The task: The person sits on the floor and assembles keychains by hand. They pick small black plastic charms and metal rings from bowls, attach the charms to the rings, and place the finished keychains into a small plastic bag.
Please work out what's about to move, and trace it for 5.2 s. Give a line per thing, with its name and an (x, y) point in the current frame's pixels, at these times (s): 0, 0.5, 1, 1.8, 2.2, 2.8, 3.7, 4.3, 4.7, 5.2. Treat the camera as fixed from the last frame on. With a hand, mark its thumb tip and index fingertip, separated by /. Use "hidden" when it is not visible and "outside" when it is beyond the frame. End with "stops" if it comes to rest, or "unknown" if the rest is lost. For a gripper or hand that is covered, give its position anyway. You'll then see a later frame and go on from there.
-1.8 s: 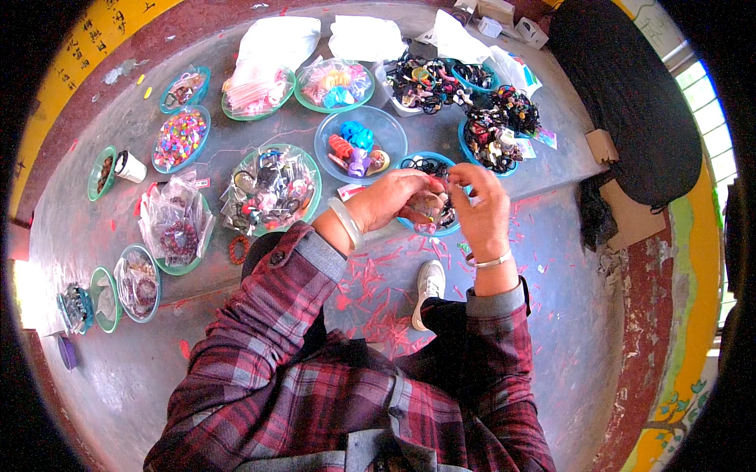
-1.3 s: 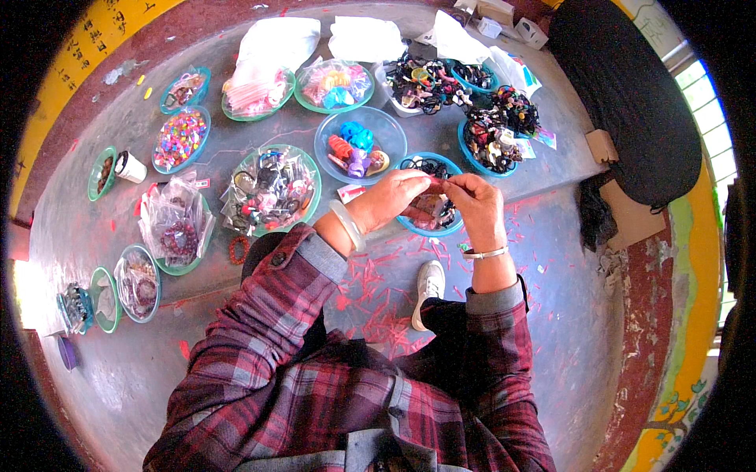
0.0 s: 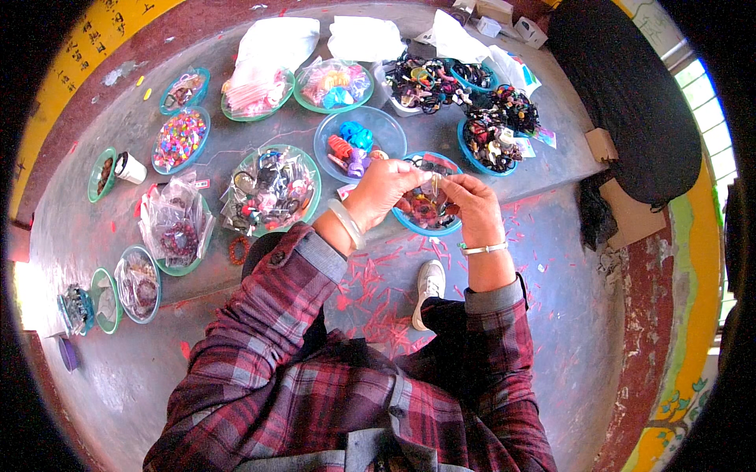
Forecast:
left hand: (425, 173)/(430, 182) (438, 188)/(439, 194) (433, 176)/(435, 169) (425, 168)/(439, 173) (423, 167)/(439, 173) (428, 190)/(435, 185) (427, 199)/(433, 195) (430, 191)/(435, 186) stops
right hand: (447, 180)/(442, 182) (474, 172)/(465, 172) (462, 176)/(458, 176) (458, 174)/(454, 174) (461, 175)/(456, 176) (440, 185)/(440, 182) (438, 194)/(442, 194) (442, 188)/(442, 184) (445, 187)/(442, 177) (441, 189)/(440, 183)

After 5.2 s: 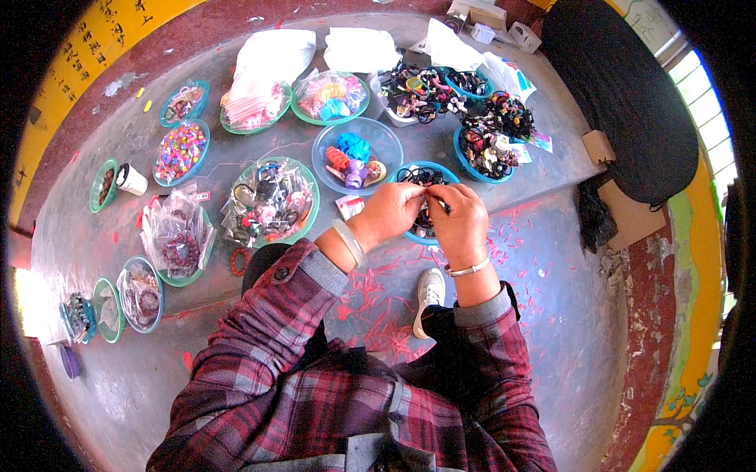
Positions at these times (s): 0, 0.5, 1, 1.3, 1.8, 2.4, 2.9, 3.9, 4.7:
small clear bag with a hair tie inside: (423, 208) (424, 207) (425, 201) (425, 202) (423, 207) (424, 203) (416, 196) (405, 194) (413, 201)
left hand: (425, 199)/(428, 198) (427, 199)/(433, 193) (422, 191)/(425, 193) (420, 190)/(423, 194) (425, 202)/(427, 200) (423, 193)/(429, 195) (416, 177)/(428, 185) (401, 168)/(413, 175) (413, 178)/(421, 186)
right hand: (435, 198)/(434, 192) (437, 197)/(438, 194) (437, 194)/(437, 188) (437, 195)/(436, 190) (434, 199)/(434, 194) (441, 194)/(440, 189) (451, 185)/(449, 183) (509, 231)/(511, 226) (527, 223)/(526, 221)

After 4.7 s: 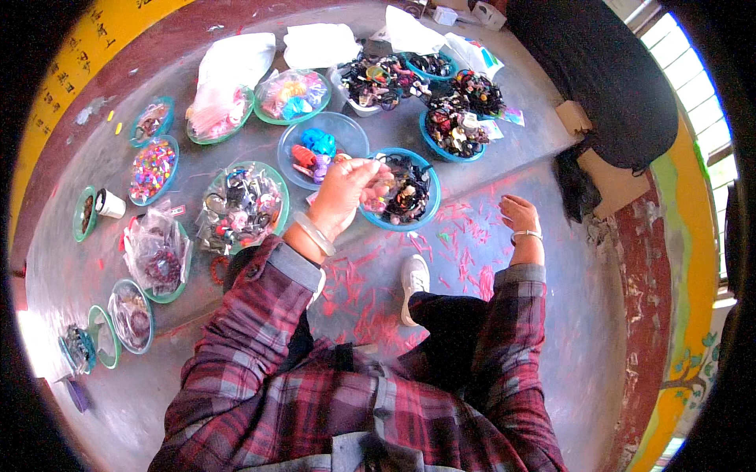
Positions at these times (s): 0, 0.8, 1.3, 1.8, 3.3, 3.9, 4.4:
small clear bag with a hair tie inside: (377, 189) (403, 195) (403, 202) (403, 199) (398, 196) (400, 199) (403, 200)
left hand: (374, 165)/(383, 173) (395, 176)/(405, 176) (391, 182)/(397, 182) (385, 179)/(397, 175) (390, 177)/(396, 178) (391, 177)/(399, 182) (390, 175)/(403, 177)
right hand: (503, 199)/(502, 196) (424, 184)/(423, 181) (418, 188)/(417, 182) (421, 188)/(418, 180) (415, 183)/(411, 173) (416, 183)/(412, 182) (423, 182)/(421, 178)

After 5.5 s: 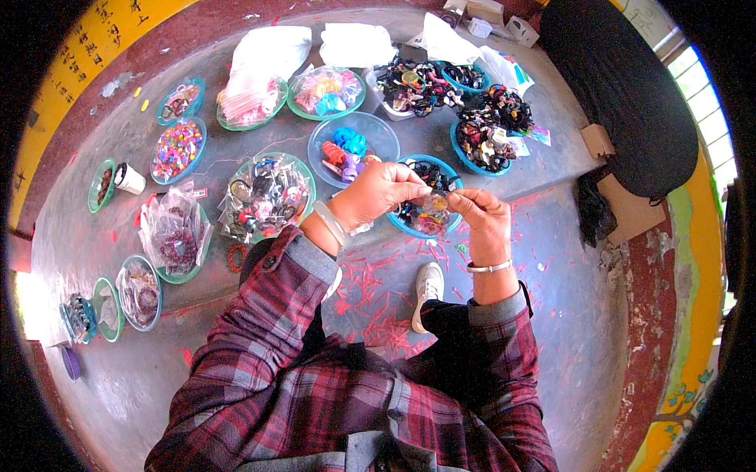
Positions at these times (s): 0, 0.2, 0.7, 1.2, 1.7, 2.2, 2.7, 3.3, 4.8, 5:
small clear bag with a hair tie inside: (433, 211) (437, 210) (434, 206) (437, 200) (295, 155) (258, 200) (273, 195) hidden hidden hidden
left hand: (425, 188)/(426, 196) (424, 175)/(432, 190) (424, 184)/(428, 193) (425, 183)/(432, 190) (266, 149)/(275, 143) (242, 196)/(245, 193) (260, 182)/(265, 182) (257, 191)/(257, 189) (344, 208)/(337, 207) (345, 206)/(341, 203)
right hand: (454, 197)/(452, 195) (461, 192)/(455, 191) (467, 186)/(459, 187) (464, 189)/(460, 187) (466, 195)/(460, 197) (439, 200)/(434, 203) (429, 204)/(426, 204) (424, 205)/(419, 208) (460, 192)/(447, 212) (459, 195)/(449, 212)

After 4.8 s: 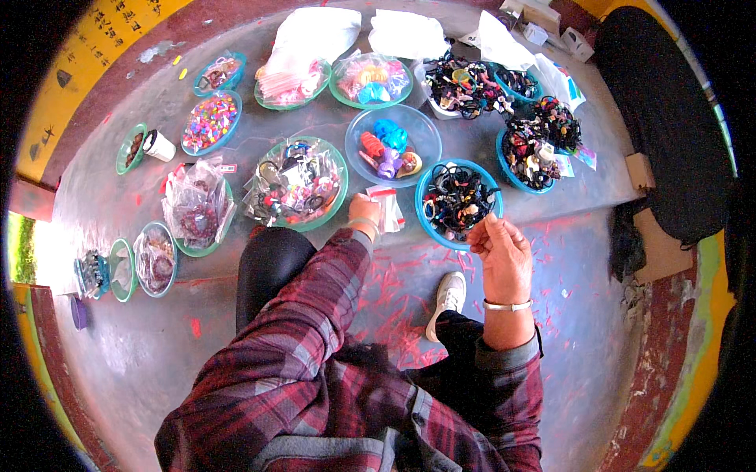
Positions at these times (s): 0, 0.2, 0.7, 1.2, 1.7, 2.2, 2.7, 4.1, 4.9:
stack of empty clear bags with red strips: (386, 209) (388, 208) (387, 210) (423, 224) (441, 257) (443, 249) (443, 268) (446, 318) (413, 337)
left hand: (374, 203)/(368, 200) (376, 201)/(373, 197) (376, 203)/(372, 205) (405, 195)/(401, 193) (435, 208)/(435, 175) (435, 201)/(437, 177) (442, 207)/(445, 194) (433, 196)/(451, 195) (409, 181)/(427, 174)
right hand: (498, 212)/(481, 232) (497, 215)/(483, 232) (486, 217)/(473, 230) (468, 213)/(461, 215) (443, 222)/(441, 221) (465, 208)/(456, 213) (462, 208)/(460, 204) (464, 216)/(466, 210) (513, 206)/(510, 200)

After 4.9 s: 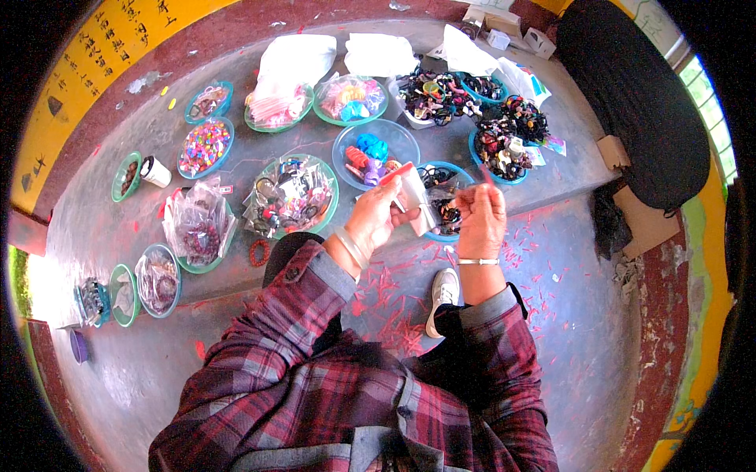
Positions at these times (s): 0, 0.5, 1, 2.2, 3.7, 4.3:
stack of empty clear bags with red strips: (410, 197) (384, 209) (371, 193) stops
single empty clear bag with red strip: (465, 189) (460, 189) (450, 190) (439, 197) (442, 186) (430, 194)
left hand: (394, 178)/(409, 172) (374, 190)/(378, 190) (349, 205)/(350, 206) (431, 191)/(436, 192) (436, 200)/(435, 200) (427, 191)/(432, 191)
right hand: (486, 187)/(483, 183) (485, 188)/(483, 187) (472, 191)/(467, 194) (439, 208)/(435, 212) (442, 212)/(441, 209) (436, 218)/(435, 213)

